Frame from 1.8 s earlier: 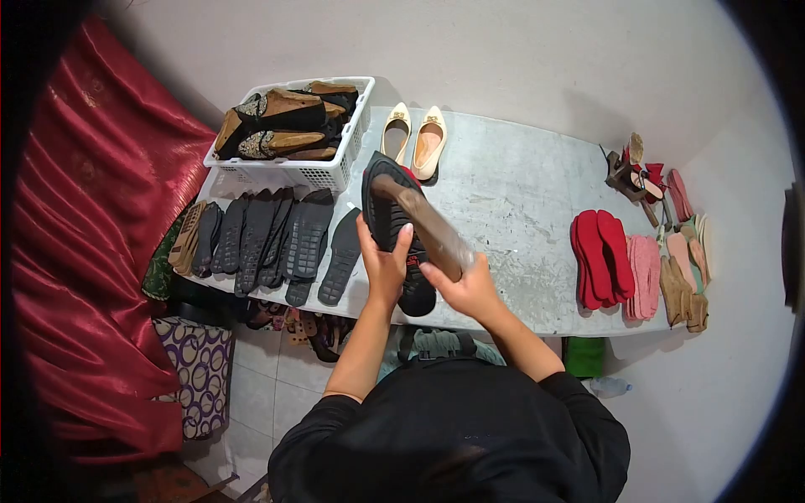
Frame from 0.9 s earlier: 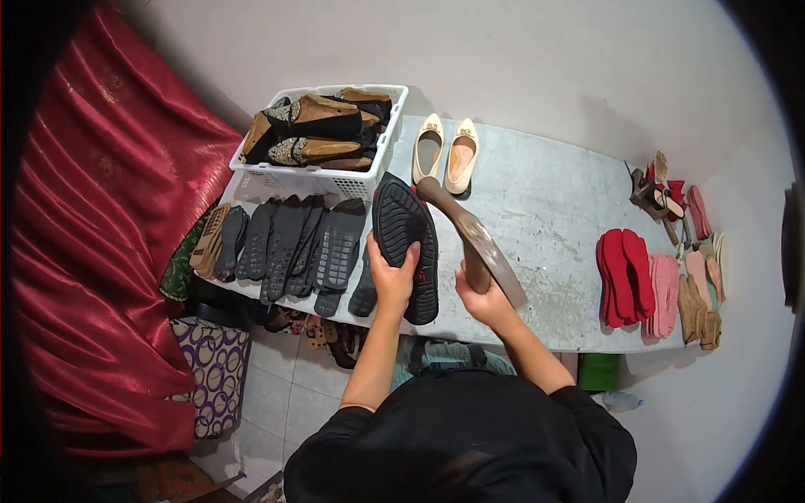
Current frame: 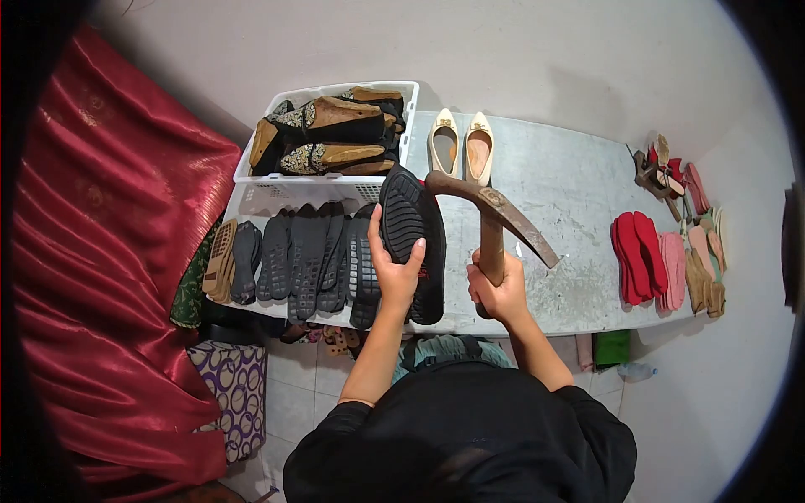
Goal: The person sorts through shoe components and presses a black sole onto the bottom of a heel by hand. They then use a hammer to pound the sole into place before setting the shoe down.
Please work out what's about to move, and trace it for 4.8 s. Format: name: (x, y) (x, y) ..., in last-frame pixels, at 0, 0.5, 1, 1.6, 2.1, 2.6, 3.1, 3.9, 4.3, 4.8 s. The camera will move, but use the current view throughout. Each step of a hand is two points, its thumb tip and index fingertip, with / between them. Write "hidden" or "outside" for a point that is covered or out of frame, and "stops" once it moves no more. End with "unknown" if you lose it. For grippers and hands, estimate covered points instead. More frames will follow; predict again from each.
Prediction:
red shoe with black sole: (416, 244) (403, 245) (402, 253) (391, 254) (399, 258) (411, 255) (426, 248) (468, 232) (478, 246) (505, 249)
wooden-handled hammer: (491, 229) (458, 242) (445, 271) (432, 278) (447, 299) (467, 296) (485, 285) (534, 255) (536, 281) (558, 269)
left hand: (422, 239)/(383, 206) (409, 243)/(376, 207) (400, 244)/(393, 231) (391, 246)/(381, 231) (397, 250)/(384, 233) (412, 249)/(400, 228) (421, 239)/(410, 223) (452, 226)/(428, 214) (468, 239)/(431, 233) (517, 268)/(503, 244)
right hand: (471, 268)/(477, 268) (442, 279)/(449, 280) (427, 301)/(433, 281) (420, 315)/(428, 297) (427, 328)/(436, 312) (441, 327)/(447, 311) (463, 316)/(469, 300) (528, 296)/(527, 277) (540, 319)/(541, 297) (553, 308)/(553, 295)

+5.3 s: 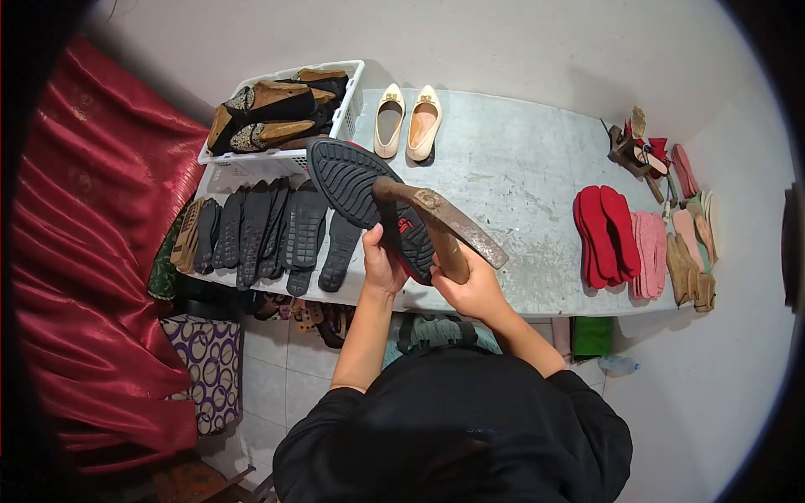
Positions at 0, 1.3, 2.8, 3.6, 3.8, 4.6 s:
red shoe with black sole: (376, 207) (376, 199) (282, 193) (244, 195) (254, 197) (263, 193)
wooden-handled hammer: (440, 228) (422, 243) (308, 226) (296, 238) (305, 239) (315, 250)
left hand: (378, 221)/(406, 207) (372, 215)/(393, 206) (285, 202)/(274, 182) (251, 195)/(257, 181) (255, 196)/(274, 186) (266, 194)/(276, 181)
right hand: (432, 276)/(434, 262) (432, 276)/(432, 263) (309, 269)/(314, 247) (296, 274)/(298, 260) (302, 277)/(305, 261) (311, 287)/(318, 268)

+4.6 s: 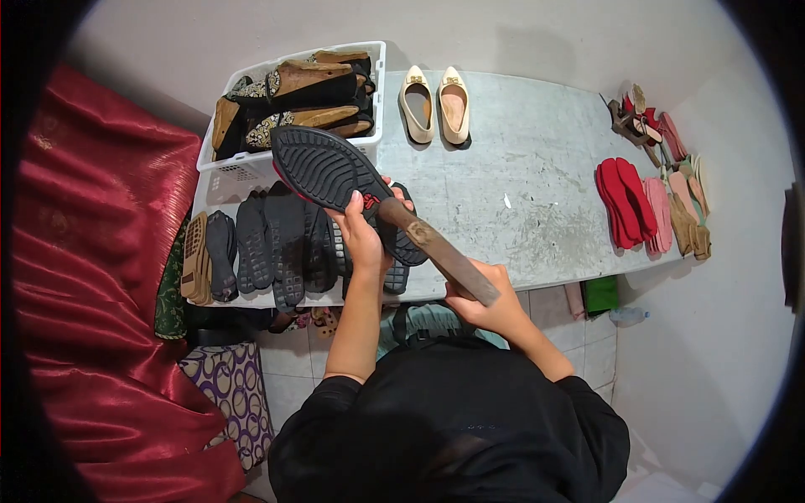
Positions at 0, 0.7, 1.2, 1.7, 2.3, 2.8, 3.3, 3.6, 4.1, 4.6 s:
red shoe with black sole: (348, 192) (350, 193) (343, 192) (377, 199) (420, 204) (423, 204) (420, 205) (415, 202) (397, 201) (405, 202)
wooden-handled hammer: (440, 253) (455, 269) (469, 269) (461, 248) (474, 208) (480, 217) (485, 224) (476, 232) (513, 208) (480, 228)
left hand: (359, 193)/(362, 177) (359, 193)/(351, 175) (347, 190)/(349, 174) (376, 202)/(386, 190) (432, 227)/(438, 204) (430, 229)/(438, 204) (428, 228)/(436, 205) (425, 221)/(426, 197) (404, 218)/(429, 212) (412, 218)/(435, 211)
right hand: (446, 295)/(446, 272) (462, 307)/(460, 286) (473, 309)/(471, 284) (466, 285)/(467, 269) (471, 246)/(473, 236) (471, 256)/(477, 239) (477, 258)/(479, 244) (474, 273)/(478, 255) (500, 214)/(511, 220) (480, 247)/(499, 243)

